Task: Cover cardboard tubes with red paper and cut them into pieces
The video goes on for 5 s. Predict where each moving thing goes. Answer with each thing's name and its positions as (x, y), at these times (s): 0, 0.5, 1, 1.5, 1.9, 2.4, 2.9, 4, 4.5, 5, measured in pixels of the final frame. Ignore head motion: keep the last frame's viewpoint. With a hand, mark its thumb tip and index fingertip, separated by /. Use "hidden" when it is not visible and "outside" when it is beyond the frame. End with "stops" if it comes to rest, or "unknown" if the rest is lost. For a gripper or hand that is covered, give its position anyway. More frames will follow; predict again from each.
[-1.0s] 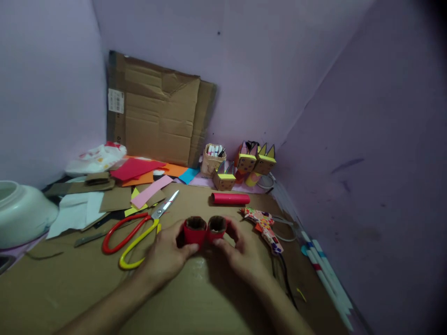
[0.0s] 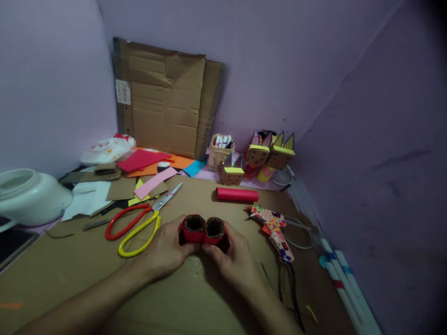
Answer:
wide short red paper-covered tube: (193, 230) (196, 239) (199, 242) (198, 227) (200, 229) (201, 232) (194, 237) (214, 260) (217, 259) (214, 269)
narrow short red paper-covered tube: (214, 232) (217, 228) (215, 233) (217, 231) (219, 235) (219, 236) (224, 227) (231, 233) stops
scissors with red and yellow handles: (145, 219) (145, 219) (145, 219) (145, 219) (145, 219) (145, 219) (145, 219) (144, 215) (157, 230) (171, 247)
left hand: (202, 244)/(200, 230) (193, 218)/(192, 208) (185, 251)/(194, 209) (200, 240)/(202, 217) (202, 244)/(207, 223) (203, 246)/(206, 226) (201, 243)/(202, 224) (150, 216)/(149, 207) unknown
right hand: (205, 245)/(205, 229) (211, 234)/(210, 224) (208, 238)/(208, 226) (208, 242)/(211, 221) (210, 246)/(209, 225) (210, 248)/(209, 226) (216, 232)/(218, 216) (211, 251)/(210, 242) (214, 252)/(210, 240) (209, 261)/(205, 244)

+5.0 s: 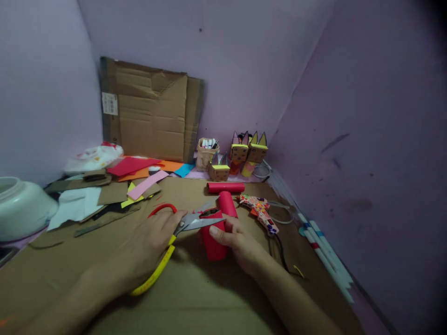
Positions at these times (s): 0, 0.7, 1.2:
wide short red paper-covered tube: (214, 236) (201, 235) (201, 235)
scissors with red and yellow handles: (171, 237) (165, 225) (166, 228)
left hand: (164, 235)/(187, 215) (159, 222)/(179, 206) (164, 225)/(184, 211)
right hand: (209, 229)/(204, 223) (226, 212)/(221, 207) (203, 220)/(198, 224)

